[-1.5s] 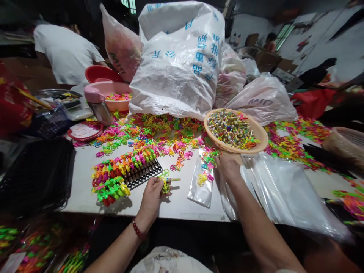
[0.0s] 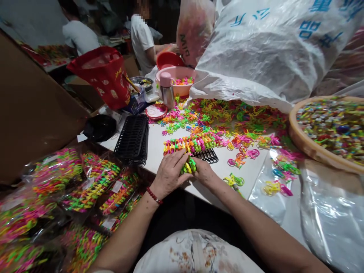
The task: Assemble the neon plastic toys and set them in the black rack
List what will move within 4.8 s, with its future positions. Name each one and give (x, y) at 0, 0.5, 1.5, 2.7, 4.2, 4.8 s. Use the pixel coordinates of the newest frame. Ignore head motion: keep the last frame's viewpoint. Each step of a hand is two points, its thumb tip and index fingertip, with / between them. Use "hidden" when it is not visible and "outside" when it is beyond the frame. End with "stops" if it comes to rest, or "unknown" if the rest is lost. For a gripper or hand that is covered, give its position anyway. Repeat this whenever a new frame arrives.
green and yellow toy bicycle: (233, 182) (233, 182) (200, 162) hidden hidden hidden
blue and pink toy bicycle: (280, 174) (280, 174) (280, 174) (280, 174) (258, 164) (216, 165)
left hand: (191, 176)/(190, 155) (191, 173)/(193, 153) (191, 169)/(195, 151) (196, 172)/(207, 160) (198, 175)/(205, 159) (197, 178)/(200, 154)
right hand: (189, 170)/(183, 163) (188, 168)/(185, 164) (192, 165)/(190, 162) (306, 169)/(295, 166) (236, 166)/(234, 167) (210, 169)/(210, 166)

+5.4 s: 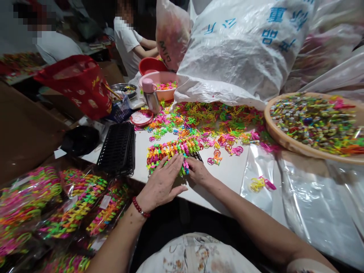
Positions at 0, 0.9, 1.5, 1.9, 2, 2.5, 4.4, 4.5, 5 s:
blue and pink toy bicycle: (185, 166) (172, 165) stops
left hand: (186, 187)/(185, 158) (186, 179)/(192, 161) (180, 172)/(185, 155) (175, 169)/(178, 152) (175, 170)/(178, 153) (175, 170)/(179, 154) (164, 166)/(171, 148) (164, 166)/(171, 148) unknown
right hand: (184, 167)/(181, 168) (205, 163)/(201, 161) unknown

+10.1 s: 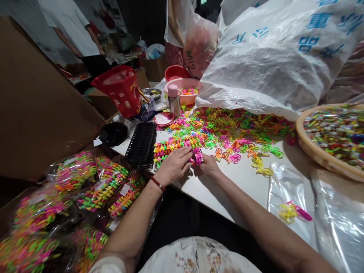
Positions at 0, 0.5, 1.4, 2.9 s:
magenta toy bicycle: (197, 157) (193, 157) (193, 163) (193, 163)
left hand: (191, 164)/(196, 154) (189, 167)/(195, 150) (194, 167)/(197, 151) (198, 174)/(204, 153)
right hand: (192, 163)/(192, 162) (194, 165)/(189, 164) (234, 159)/(227, 152) (201, 171)/(198, 169)

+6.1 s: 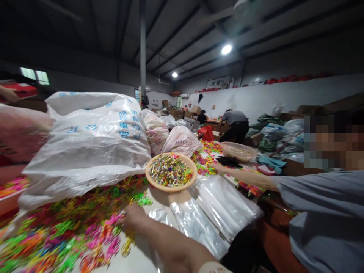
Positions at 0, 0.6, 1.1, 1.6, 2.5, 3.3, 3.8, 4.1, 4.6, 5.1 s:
small pink toy bicycle piece: hidden hidden (130, 214) outside outside outside hidden hidden hidden hidden
yellow toy bicycle with magenta wheel: (166, 255) (166, 255) (166, 255) (166, 255) (166, 255) (166, 255) (169, 252) (155, 246) outside outside
right hand: (117, 222)/(128, 214) (118, 209)/(122, 209) (124, 218)/(126, 212) outside/(118, 252) outside outside (179, 250)/(172, 243) (166, 243)/(157, 237) (137, 263)/(130, 255) outside

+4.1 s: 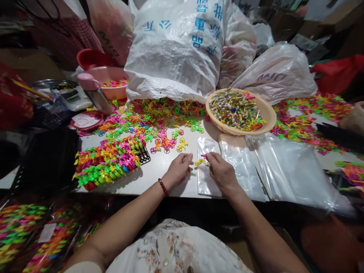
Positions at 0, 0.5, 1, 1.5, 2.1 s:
yellow toy bicycle with magenta wheel: (202, 160) (180, 163) (159, 162) (128, 214) (117, 269)
left hand: (193, 155)/(193, 160) (183, 155)/(188, 164) (156, 148)/(158, 152) (136, 182)/(140, 180) (135, 210)/(138, 205)
right hand: (211, 163)/(205, 156) (190, 160)/(186, 154) (169, 164)/(167, 155) (151, 193)/(150, 186) (147, 229)/(149, 217)

